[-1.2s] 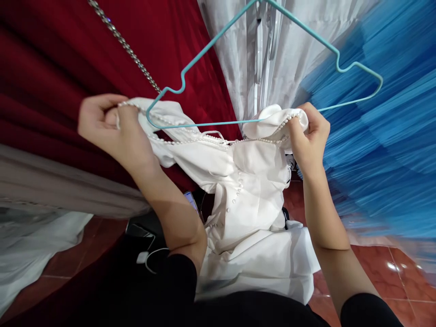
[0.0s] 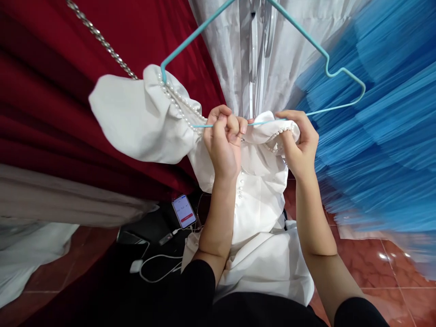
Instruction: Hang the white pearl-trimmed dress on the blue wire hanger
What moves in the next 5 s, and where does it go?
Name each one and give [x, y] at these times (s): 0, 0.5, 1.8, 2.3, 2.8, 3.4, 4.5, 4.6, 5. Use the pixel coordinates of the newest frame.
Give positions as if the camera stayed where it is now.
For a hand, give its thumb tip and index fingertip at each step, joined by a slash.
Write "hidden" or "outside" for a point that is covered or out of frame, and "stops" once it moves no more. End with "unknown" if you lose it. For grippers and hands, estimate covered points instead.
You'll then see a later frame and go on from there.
light blue wire hanger: [251, 71] [245, 68] [250, 72] [249, 70] [250, 70] [247, 69] [232, 70] [232, 68] [235, 71]
left hand: [225, 112]/[229, 115] [218, 113]/[218, 116] [241, 138]/[253, 138] [168, 105]/[168, 70] [131, 114]/[128, 92] [156, 139]/[153, 131] [224, 124]/[221, 120] [223, 124]/[220, 121] [229, 126]/[224, 124]
right hand: [284, 129]/[281, 121] [382, 90]/[409, 80] [263, 111]/[262, 112] [265, 111]/[264, 114] [265, 111]/[264, 115] [266, 114]/[262, 121] [274, 119]/[270, 145] [295, 115]/[290, 140] [313, 103]/[343, 73]

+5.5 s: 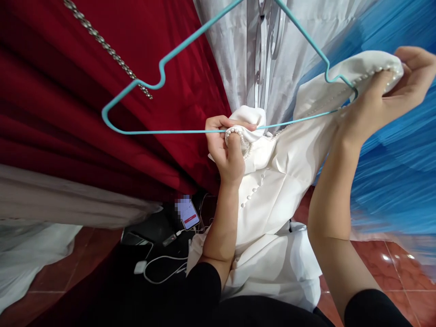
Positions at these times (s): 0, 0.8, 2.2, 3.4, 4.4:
white pearl-trimmed dress: [264, 195] [265, 209] [252, 203] [262, 198] [266, 192]
light blue wire hanger: [242, 73] [259, 73] [265, 73] [268, 74] [247, 72]
left hand: [236, 127]/[233, 126] [242, 127]/[237, 126] [128, 104]/[130, 88] [240, 117]/[243, 111] [222, 115]/[223, 120]
right hand: [391, 75]/[394, 63] [280, 132]/[280, 123] [292, 112]/[300, 111] [292, 106]/[296, 109] [381, 66]/[397, 82]

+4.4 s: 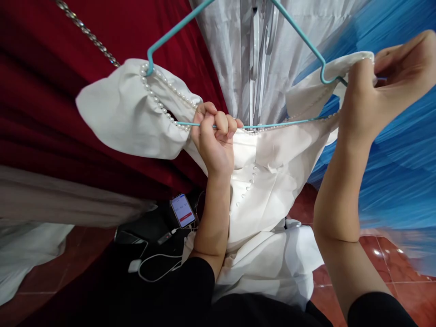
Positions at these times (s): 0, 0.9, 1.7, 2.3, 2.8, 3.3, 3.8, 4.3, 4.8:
white pearl-trimmed dress: [260, 189] [254, 190] [251, 195] [246, 191] [248, 197] [252, 196] [254, 192] [252, 193] [252, 203]
light blue wire hanger: [240, 65] [235, 68] [262, 70] [259, 64] [239, 70] [241, 70] [241, 67] [241, 66] [253, 67]
left hand: [214, 110]/[216, 116] [213, 110]/[218, 115] [234, 131]/[245, 130] [147, 92]/[158, 66] [191, 137]/[177, 124] [212, 120]/[214, 120] [204, 112]/[208, 115] [205, 115]/[205, 114] [211, 117]/[213, 114]
right hand: [372, 62]/[387, 78] [314, 106]/[308, 126] [268, 117]/[272, 105] [266, 108]/[265, 105] [259, 111]/[260, 121] [274, 104]/[260, 125] [318, 87]/[329, 53] [362, 109]/[371, 94] [278, 124]/[277, 117]

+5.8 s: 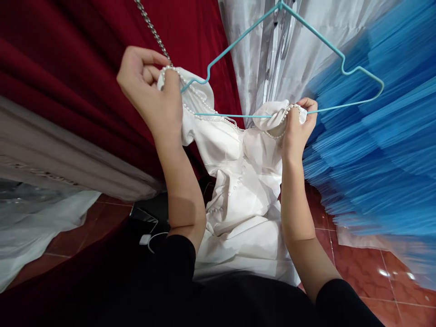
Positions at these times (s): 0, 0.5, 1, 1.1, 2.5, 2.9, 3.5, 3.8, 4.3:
white pearl-trimmed dress: [244, 189] [251, 185] [258, 185] [259, 185] [264, 179] [261, 173] [255, 181] [256, 181] hidden
light blue wire hanger: [278, 69] [276, 69] [270, 68] [267, 67] [262, 67] [262, 69] [269, 72] [276, 70] [276, 70]
left hand: [168, 72]/[171, 64] [235, 111]/[246, 117] [242, 110]/[243, 112] [239, 109]/[239, 110] [237, 110]/[236, 110] [238, 106]/[237, 110] [242, 110]/[242, 112] [245, 118]/[249, 117] unknown
right hand: [293, 108]/[298, 107] [292, 109]/[297, 109] [287, 121]/[294, 119] [295, 129]/[302, 127] [356, 77]/[365, 89] [311, 96]/[321, 94] [261, 98]/[257, 106] [269, 103]/[264, 108] [271, 107]/[264, 113]

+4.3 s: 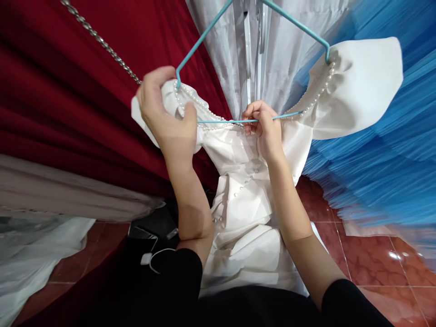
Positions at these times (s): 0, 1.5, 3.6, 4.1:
white pearl-trimmed dress: hidden [254, 190] [260, 201] [253, 200]
light blue wire hanger: [253, 65] [237, 64] [247, 61] [234, 69]
right hand: [254, 108]/[248, 115] [280, 103]/[276, 105] [323, 133]/[321, 136] [284, 99]/[281, 98]

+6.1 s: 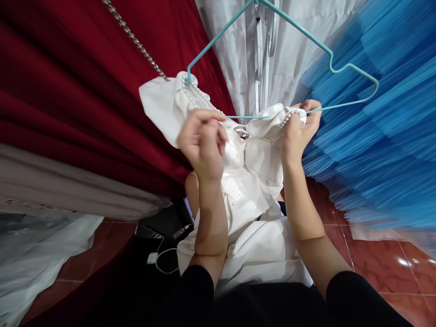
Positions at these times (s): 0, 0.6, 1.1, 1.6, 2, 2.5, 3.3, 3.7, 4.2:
white pearl-trimmed dress: [247, 189] [265, 187] [258, 189] [263, 186] [263, 183] [256, 185] [259, 186] [249, 188] [248, 188]
light blue wire hanger: [260, 67] [259, 68] [247, 67] [243, 66] [242, 70] [241, 68] [257, 67] [255, 68] [258, 67]
left hand: [212, 119]/[227, 123] [235, 112]/[240, 118] [225, 112]/[228, 121] [226, 114]/[229, 123] [228, 114]/[231, 122] [226, 112]/[230, 120] [253, 125]/[260, 124] [200, 88]/[174, 58] [129, 94]/[133, 77]
right hand: [293, 114]/[300, 113] [298, 109]/[304, 111] [364, 110]/[389, 96] [381, 71]/[393, 53] [335, 69]/[340, 56] [263, 133]/[259, 131] [275, 104]/[265, 105] [266, 107]/[263, 118] [271, 109]/[269, 117]

